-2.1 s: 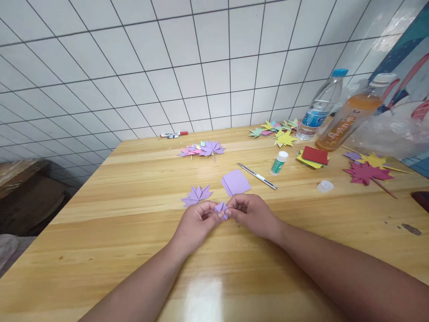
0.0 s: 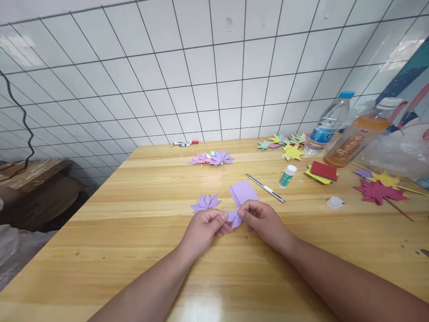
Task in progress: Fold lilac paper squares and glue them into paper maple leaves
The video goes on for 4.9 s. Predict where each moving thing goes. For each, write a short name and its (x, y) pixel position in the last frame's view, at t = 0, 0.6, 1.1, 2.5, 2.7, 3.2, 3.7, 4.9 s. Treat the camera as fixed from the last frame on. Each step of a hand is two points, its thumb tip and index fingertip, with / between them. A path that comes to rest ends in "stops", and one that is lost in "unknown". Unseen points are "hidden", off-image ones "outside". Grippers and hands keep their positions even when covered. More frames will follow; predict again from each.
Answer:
small folded lilac paper piece: (234, 219) (232, 214) (231, 219) (228, 215) stops
left hand: (230, 213)/(231, 224) (237, 220)/(232, 211) (235, 221)/(232, 220) (234, 219)/(231, 217) (232, 218)/(230, 215) (232, 217)/(225, 211) (234, 219)/(229, 215) (233, 221)/(228, 216)
right hand: (238, 211)/(241, 218) (238, 210)/(238, 215) (244, 217)/(231, 211) (244, 219)/(234, 219) (248, 219)/(230, 215) (240, 216)/(234, 217) (240, 220)/(233, 214) (237, 219)/(233, 217)

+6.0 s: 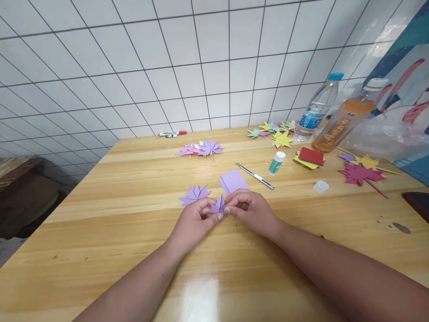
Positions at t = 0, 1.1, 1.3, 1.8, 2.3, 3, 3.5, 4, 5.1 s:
small folded lilac paper piece: (219, 207) (220, 206) (222, 208) (224, 212) (227, 211) (237, 188) stops
lilac paper maple leaf: (196, 195) (196, 195) (196, 195) (196, 195) (196, 195) (196, 194) (207, 206) (219, 218) (232, 228)
green and white glue stick: (276, 163) (276, 163) (276, 163) (276, 163) (276, 163) (276, 163) (276, 163) (264, 166) (242, 213)
left hand: (225, 215)/(219, 208) (225, 211)/(224, 214) (227, 214)/(224, 219) (225, 218)/(222, 225) (227, 218)/(227, 227) (189, 203)/(193, 182) (203, 213)/(209, 197) (219, 234)/(226, 216) (237, 260)/(239, 242)
right hand: (226, 208)/(227, 212) (225, 207)/(225, 208) (226, 208)/(229, 212) (221, 219)/(222, 213) (225, 208)/(229, 209) (242, 183)/(242, 169) (269, 167)/(297, 152) (259, 170)/(263, 159) (236, 207)/(242, 211)

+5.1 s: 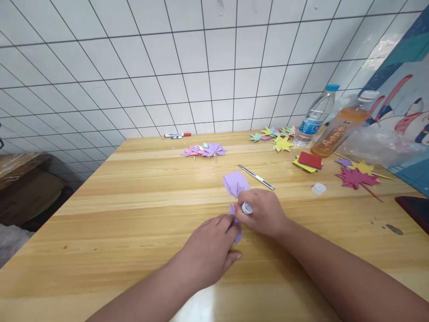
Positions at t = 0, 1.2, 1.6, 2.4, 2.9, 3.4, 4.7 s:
green and white glue stick: (244, 210) (252, 201) (246, 208) (252, 214) (247, 211) (245, 205) (266, 164)
left hand: (239, 254)/(240, 238) (239, 258)/(242, 229) (239, 259)/(240, 237) (237, 256)/(241, 231) (237, 254)/(242, 233) (235, 255)/(241, 232) (235, 242)/(240, 235)
right hand: (238, 204)/(244, 209) (246, 194)/(249, 199) (240, 202)/(244, 206) (245, 206)/(249, 212) (240, 207)/(245, 211) (240, 199)/(244, 202) (263, 168)/(264, 157)

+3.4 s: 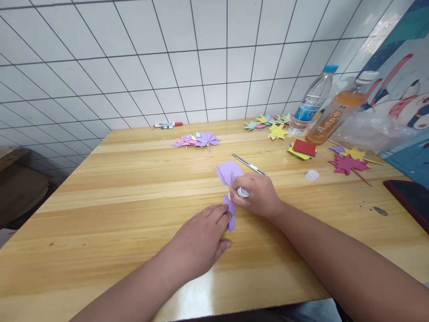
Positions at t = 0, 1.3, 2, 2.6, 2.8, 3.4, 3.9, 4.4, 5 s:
small folded lilac paper piece: (231, 178) (231, 178) (231, 178) (232, 178) (233, 179) (228, 200) stops
green and white glue stick: (239, 194) (260, 152) (262, 154) stops
left hand: (229, 243)/(235, 221) (229, 231)/(233, 223) (229, 228)/(232, 224) (230, 227)/(233, 222) (226, 221)/(229, 218) (226, 228)/(231, 213) (232, 237)/(234, 209) (233, 235)/(234, 209) (236, 237)/(236, 212)
right hand: (233, 189)/(237, 191) (257, 157)/(258, 146) (261, 159)/(270, 143) (236, 182)/(234, 178) (237, 182)/(235, 183) (236, 195)/(233, 199) (236, 196)/(234, 199) (237, 198)/(235, 200) (229, 199)/(234, 198)

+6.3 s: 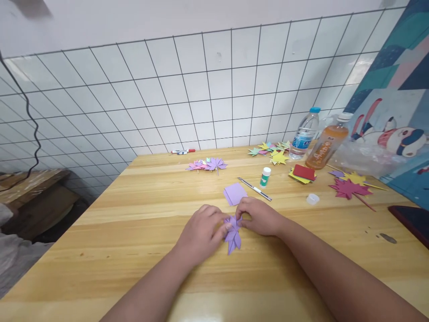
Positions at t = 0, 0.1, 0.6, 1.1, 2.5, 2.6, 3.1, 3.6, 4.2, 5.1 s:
small folded lilac paper piece: (233, 223) (231, 223) (230, 195) (229, 195) (193, 193) stops
lilac paper maple leaf: (233, 236) (230, 235) (228, 203) (227, 204) (192, 197) stops
lilac paper square: (236, 193) (236, 193) (236, 193) (236, 193) (235, 195) (235, 195) (235, 194) (235, 195) (232, 195) (226, 207)
left hand: (229, 225)/(233, 219) (224, 216)/(225, 207) (222, 211)/(219, 193) (220, 208)/(218, 204) (213, 206)/(217, 206) (214, 208)/(218, 209) (230, 223)/(236, 226) (232, 223)/(236, 227) (218, 205)/(230, 217) (225, 212)/(228, 219)
right hand: (241, 222)/(238, 220) (240, 222)/(239, 221) (239, 204)/(242, 206) (236, 210)/(236, 190) (241, 206)/(236, 198) (241, 205)/(236, 198) (241, 205)/(238, 199) (242, 207)/(241, 205) (238, 206)/(235, 209) (234, 208)/(235, 210)

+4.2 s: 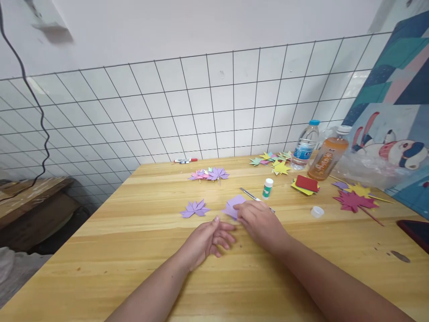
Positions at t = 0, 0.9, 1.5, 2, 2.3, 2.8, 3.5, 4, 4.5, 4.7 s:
lilac paper square: (235, 207) (229, 220) (230, 224) (231, 232) (230, 232) (231, 235) (231, 231) (231, 235) (228, 232) (228, 233)
left hand: (221, 218)/(233, 230) (227, 225)/(231, 233) (229, 230)/(230, 244) (227, 234)/(227, 248) (230, 237)/(225, 247) (230, 233)/(226, 250) (232, 233)/(225, 245) (231, 230)/(229, 249) (227, 227)/(225, 239) (226, 226)/(220, 239)
right hand: (241, 219)/(238, 222) (237, 221)/(238, 223) (236, 224)/(238, 227) (233, 227)/(233, 229) (234, 227)/(233, 233) (233, 227)/(233, 233) (234, 225)/(234, 231) (234, 225)/(235, 231) (232, 232)/(233, 234) (232, 231)/(235, 236)

